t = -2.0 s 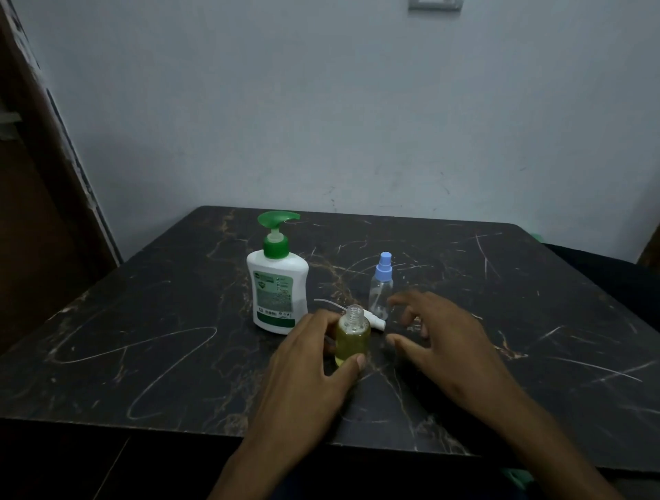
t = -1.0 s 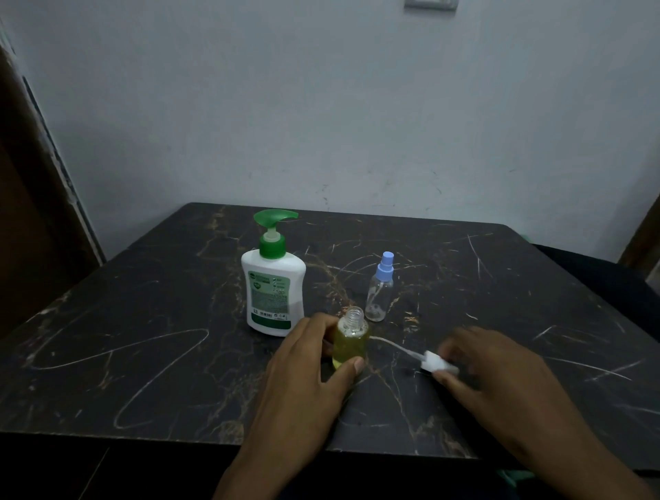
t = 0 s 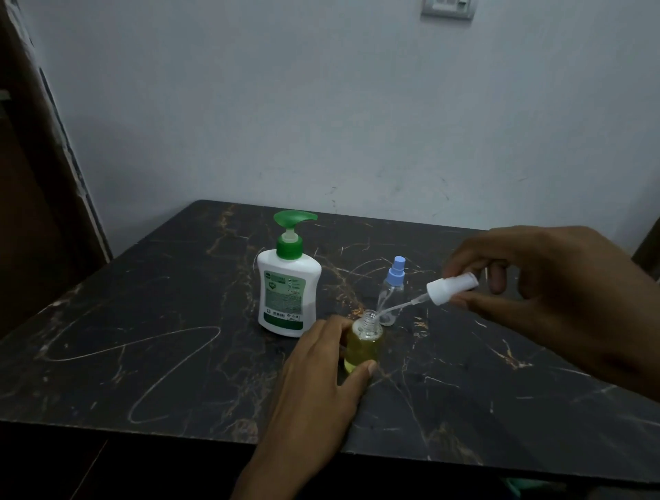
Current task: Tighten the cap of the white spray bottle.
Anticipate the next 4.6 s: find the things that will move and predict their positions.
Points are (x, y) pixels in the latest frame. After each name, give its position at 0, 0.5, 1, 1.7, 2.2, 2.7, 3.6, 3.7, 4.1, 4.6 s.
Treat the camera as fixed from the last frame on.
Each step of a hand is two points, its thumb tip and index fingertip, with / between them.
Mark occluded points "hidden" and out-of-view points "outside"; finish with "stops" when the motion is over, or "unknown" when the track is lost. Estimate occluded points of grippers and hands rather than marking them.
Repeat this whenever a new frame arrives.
small spray bottle full of yellow liquid: (363, 343) (359, 344) (358, 346) (359, 347) (364, 347) (369, 353) (447, 349) (463, 335) (452, 294) (447, 286)
white spray cap with tube: (448, 288) (372, 308) (367, 315) (367, 317) (371, 314) (378, 308) (443, 310) (456, 299) (445, 266) (443, 264)
left hand: (376, 359)/(367, 336) (375, 359)/(366, 336) (374, 361)/(368, 327) (374, 360)/(368, 323) (374, 359)/(367, 333) (372, 361)/(367, 329) (428, 349)/(422, 327) (437, 336)/(429, 316) (425, 322)/(429, 306) (442, 338)/(441, 303)
right hand: (466, 315)/(456, 293) (373, 308)/(362, 300) (352, 311)/(395, 305) (343, 304)/(398, 296) (351, 308)/(390, 306) (340, 313)/(373, 312) (425, 353)/(430, 337) (438, 339)/(443, 326) (427, 303)/(431, 288) (451, 306)/(465, 276)

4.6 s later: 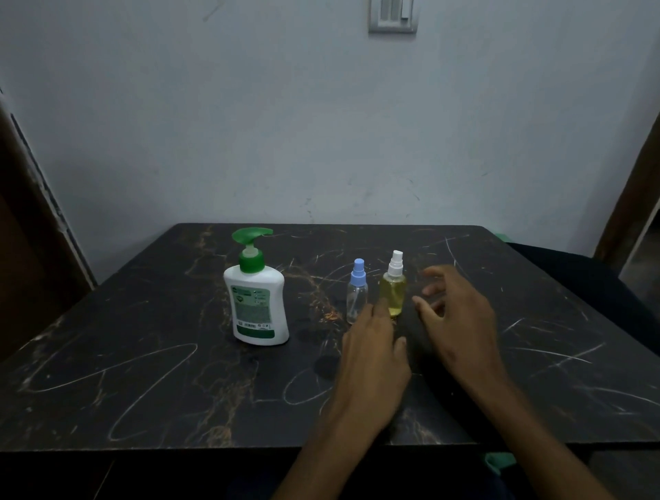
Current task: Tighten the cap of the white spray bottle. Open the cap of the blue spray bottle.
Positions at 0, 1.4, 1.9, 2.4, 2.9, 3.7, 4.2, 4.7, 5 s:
small clear bottle: (356, 303) (332, 365) (334, 367) (340, 375) (346, 366) (345, 368) (327, 358) (322, 364) (328, 367)
blue spray cap with tube: (358, 272) (345, 329) (346, 328) (349, 333) (358, 323) (362, 332) (384, 257) (374, 278) (369, 289)
left hand: (402, 331)/(400, 298) (352, 373)/(356, 349) (358, 367)/(356, 339) (356, 380)/(359, 346) (355, 375)/(357, 351) (354, 381)/(361, 349) (339, 373)/(345, 349) (338, 379)/(338, 348) (342, 382)/(344, 350)
right hand: (412, 301)/(422, 272) (317, 332)/(334, 334) (322, 335)/(344, 332) (333, 341)/(363, 347) (317, 335)/(360, 325) (348, 344)/(360, 344) (368, 267)/(377, 252) (347, 309)/(347, 296) (355, 312)/(350, 295)

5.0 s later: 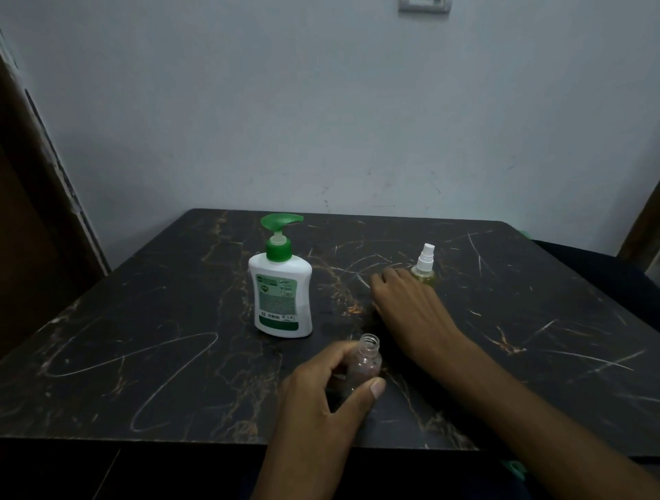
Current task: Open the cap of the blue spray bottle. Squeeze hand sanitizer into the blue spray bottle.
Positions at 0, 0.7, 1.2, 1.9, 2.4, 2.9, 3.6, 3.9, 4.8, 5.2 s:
small clear bottle: (363, 365) (359, 337) (360, 316) (323, 248) (322, 248) (324, 250) (323, 252) stops
blue spray cap with tube: (409, 285) (398, 313) (398, 313) (398, 313) (398, 313) (398, 313) (398, 313) (398, 313) (398, 313) hidden
left hand: (377, 381)/(379, 347) (370, 351)/(364, 323) (316, 272)/(317, 263) (282, 193)/(290, 203) (291, 213)/(294, 224) (290, 213)/(296, 223) (297, 211)/(298, 225) (298, 207)/(301, 226) (306, 204)/(304, 226) (304, 203)/(304, 222)
right hand: (380, 307)/(375, 289) (364, 375)/(353, 338) (353, 339)/(356, 308) (313, 266)/(320, 235) (316, 266)/(323, 226) (322, 266)/(329, 240) (321, 265)/(327, 256) (321, 267)/(328, 255) (319, 274)/(325, 258) (319, 275)/(327, 259)

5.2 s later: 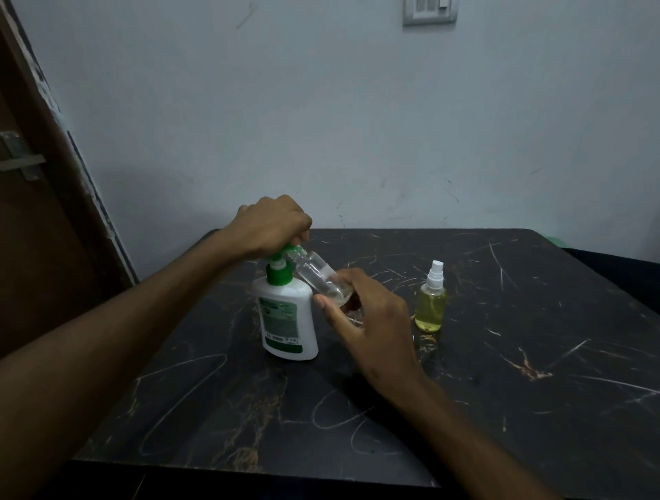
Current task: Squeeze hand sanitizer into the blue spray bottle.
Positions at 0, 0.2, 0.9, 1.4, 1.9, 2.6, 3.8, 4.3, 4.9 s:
left hand: (305, 225)/(308, 243) (306, 227)/(308, 245) (304, 225)/(308, 243) (301, 222)/(300, 239) (301, 217)/(297, 235) (302, 213)/(296, 232) (305, 219)/(300, 238) (304, 211)/(294, 228) (300, 215)/(295, 233)

